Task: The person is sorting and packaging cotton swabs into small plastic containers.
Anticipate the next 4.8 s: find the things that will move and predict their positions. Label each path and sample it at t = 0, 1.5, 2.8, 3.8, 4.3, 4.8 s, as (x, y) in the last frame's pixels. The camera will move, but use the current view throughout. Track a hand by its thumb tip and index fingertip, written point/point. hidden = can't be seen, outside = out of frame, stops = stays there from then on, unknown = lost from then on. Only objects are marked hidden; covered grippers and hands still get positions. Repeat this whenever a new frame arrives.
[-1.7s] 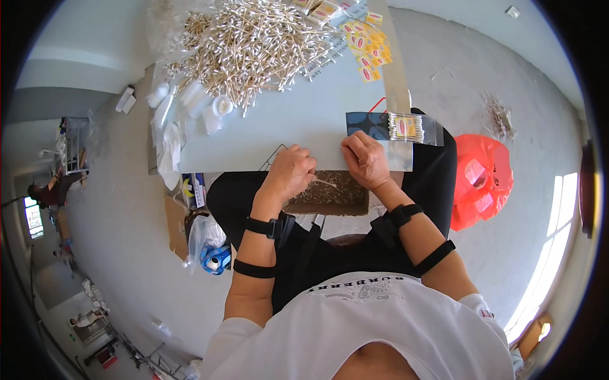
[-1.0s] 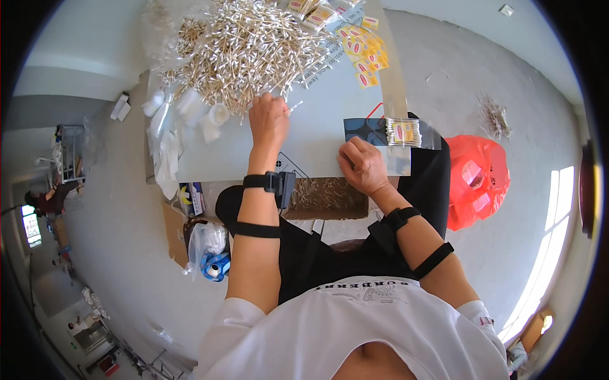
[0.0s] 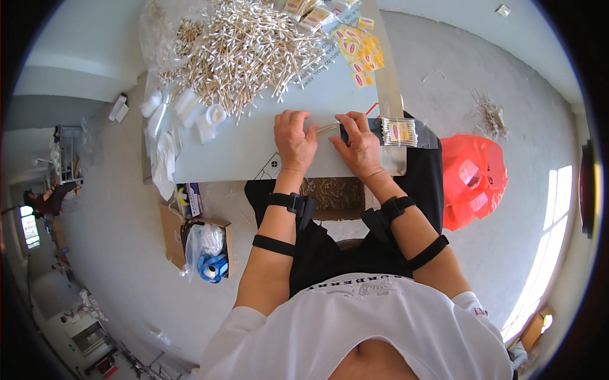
left hand: (310, 125)/(306, 118) (295, 117)/(293, 114) (293, 115)/(291, 114) (297, 295)/(298, 299) (270, 260)/(268, 260) (291, 278)/(290, 280)
right hand: (335, 139)/(339, 122) (339, 136)/(339, 123) (332, 137)/(332, 115) (347, 104)/(353, 94) (348, 103)/(355, 100) (348, 104)/(355, 101)

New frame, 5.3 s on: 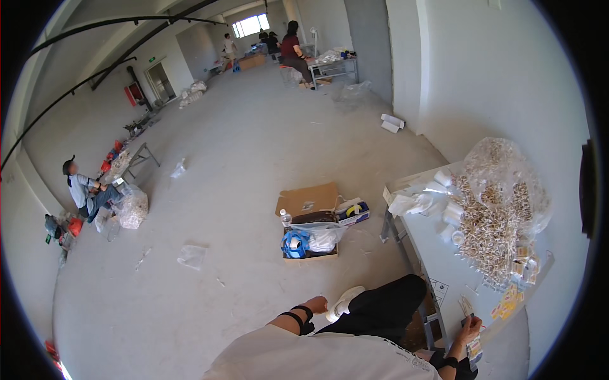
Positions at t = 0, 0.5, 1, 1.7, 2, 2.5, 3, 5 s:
left hand: (327, 312)/(324, 311) (320, 317)/(316, 316) (321, 317)/(318, 316) (321, 318)/(318, 316) (321, 318)/(318, 317) (322, 318)/(318, 316) (324, 316)/(320, 314) (329, 292)/(327, 292)
right hand: (470, 316)/(473, 319) (470, 317)/(472, 319) (470, 318)/(472, 321) (469, 318)/(471, 321) (470, 318)/(472, 320) (469, 319)/(471, 321) (469, 319)/(471, 320) (454, 326)/(460, 326)

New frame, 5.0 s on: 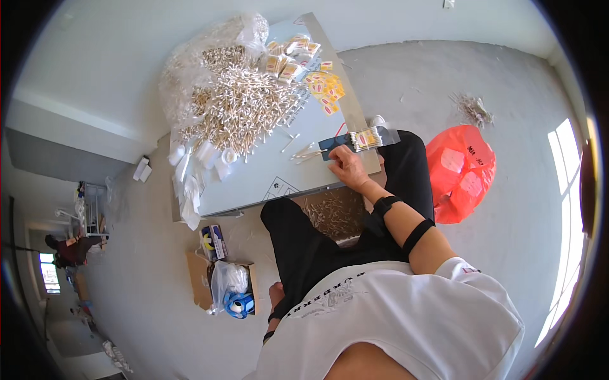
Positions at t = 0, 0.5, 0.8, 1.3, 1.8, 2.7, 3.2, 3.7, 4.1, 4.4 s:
left hand: (283, 283)/(283, 284) (255, 242)/(255, 242) (273, 183)/(263, 169) (294, 169)/(279, 157) (302, 169)/(279, 155) (294, 173)/(275, 158) (293, 175)/(273, 160) (277, 165)/(268, 159) (277, 166)/(271, 162) (279, 167)/(272, 163)
right hand: (331, 165)/(333, 158) (332, 168)/(336, 161) (326, 161)/(329, 155) (341, 157)/(339, 151) (341, 154)/(340, 149) (332, 160)/(332, 155) (331, 161)/(331, 156) (322, 141)/(325, 141) (299, 80)/(305, 87) (290, 76)/(298, 79)

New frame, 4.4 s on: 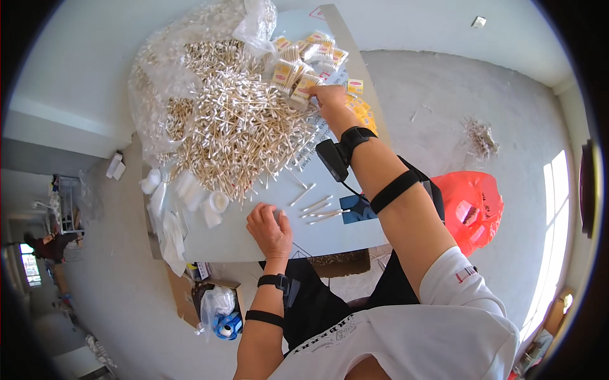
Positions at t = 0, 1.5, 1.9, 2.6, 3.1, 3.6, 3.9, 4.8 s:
clear packet of cotton swabs: (304, 90) (342, 294) (345, 281) (338, 295) (346, 282) (325, 275) (323, 274) (325, 268)
left hand: (281, 214)/(274, 209) (324, 263)/(332, 265) (332, 271)/(325, 257) (354, 281)/(340, 273) (334, 288)/(322, 258) (329, 258)/(320, 241) (325, 252)/(315, 240) (326, 257)/(312, 236)
right hand: (301, 89)/(310, 94) (354, 259)/(347, 252) (346, 265)/(345, 250) (342, 268)/(340, 255) (355, 260)/(353, 252) (345, 260)/(341, 242) (333, 267)/(335, 260) (334, 256)/(331, 243)

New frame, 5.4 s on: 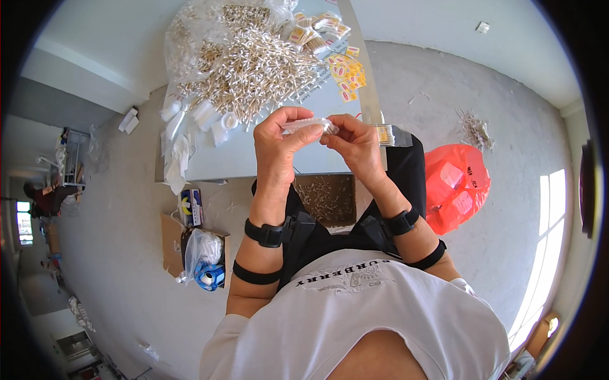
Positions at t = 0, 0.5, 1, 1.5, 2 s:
clear packet of cotton swabs: (310, 127) (327, 130) (333, 131) (329, 135) (335, 116)
left hand: (319, 127)/(310, 115) (333, 134)/(327, 127) (326, 129)/(325, 125) (323, 128)/(321, 125) (281, 136)/(274, 133)
right hand: (323, 139)/(323, 125) (335, 140)/(333, 127) (335, 137)/(333, 128) (339, 143)/(336, 138) (338, 124)/(337, 123)

